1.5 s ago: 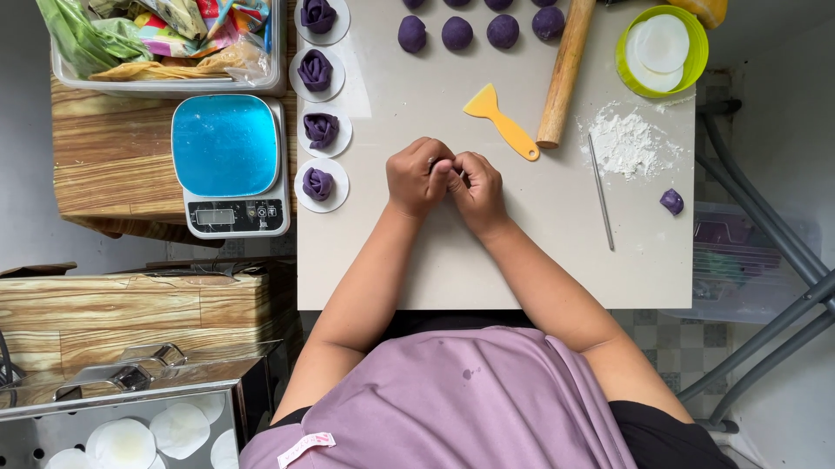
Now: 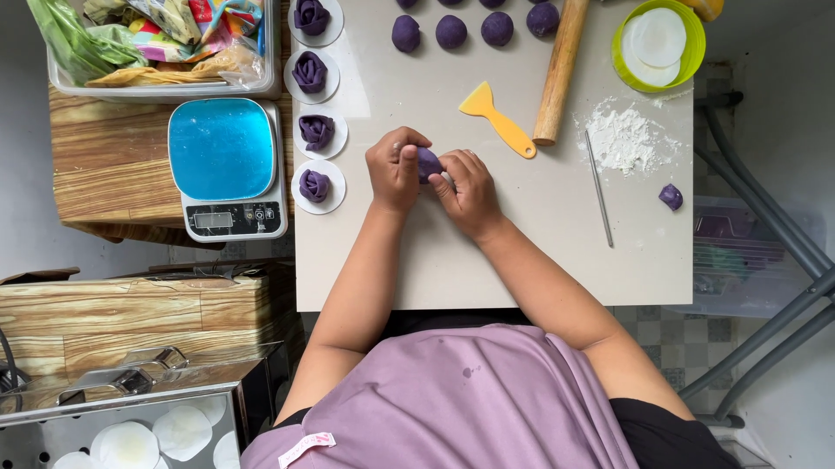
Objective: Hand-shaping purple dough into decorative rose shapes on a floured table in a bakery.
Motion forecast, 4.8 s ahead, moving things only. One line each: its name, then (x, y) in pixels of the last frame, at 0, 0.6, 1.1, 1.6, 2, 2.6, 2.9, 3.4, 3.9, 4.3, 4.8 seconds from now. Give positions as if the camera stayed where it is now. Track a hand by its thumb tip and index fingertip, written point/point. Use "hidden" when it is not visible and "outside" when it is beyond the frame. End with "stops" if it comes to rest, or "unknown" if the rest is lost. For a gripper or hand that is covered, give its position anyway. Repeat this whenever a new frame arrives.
purple dough piece: (428, 163) (421, 170) (435, 168) (427, 164) (428, 168) (426, 166) (429, 176) (432, 169) (449, 172) (417, 166) (415, 164)
left hand: (410, 145)/(428, 144) (390, 145)/(422, 158) (438, 146)/(424, 171) (402, 136)/(426, 155) (423, 138)/(421, 162) (411, 135)/(425, 151) (409, 135)/(419, 171) (422, 146)/(428, 159) (441, 147)/(435, 165) (375, 123)/(408, 157) (364, 128)/(407, 154)
right hand: (431, 176)/(436, 173) (419, 186)/(430, 178) (438, 183)/(443, 172) (424, 183)/(437, 177) (428, 186)/(442, 182) (423, 184)/(435, 176) (431, 186)/(440, 175) (433, 175)/(438, 172) (446, 172)/(449, 170) (465, 161)/(444, 188) (416, 185)/(435, 176)

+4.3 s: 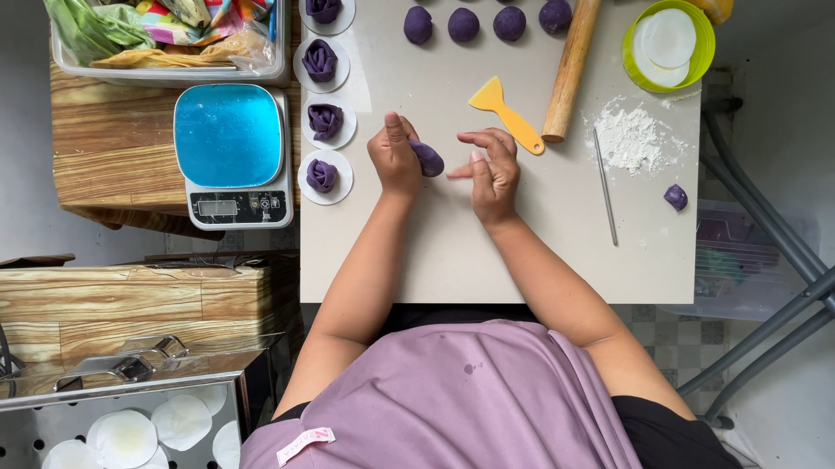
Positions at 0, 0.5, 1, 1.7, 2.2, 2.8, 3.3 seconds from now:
purple dough piece: (427, 159) (424, 157) (441, 165) (445, 167) (439, 156) (435, 159) (432, 163)
left hand: (386, 113)/(417, 149) (374, 119)/(417, 147) (420, 126)/(434, 159) (435, 135)/(433, 161) (420, 134)/(433, 143) (405, 140)/(432, 148) (407, 126)/(417, 157)
right hand: (476, 154)/(453, 182) (426, 178)/(444, 169) (435, 174)/(447, 170) (440, 170)/(448, 166) (439, 169)/(446, 160) (428, 173)/(443, 168) (426, 181)/(436, 161)

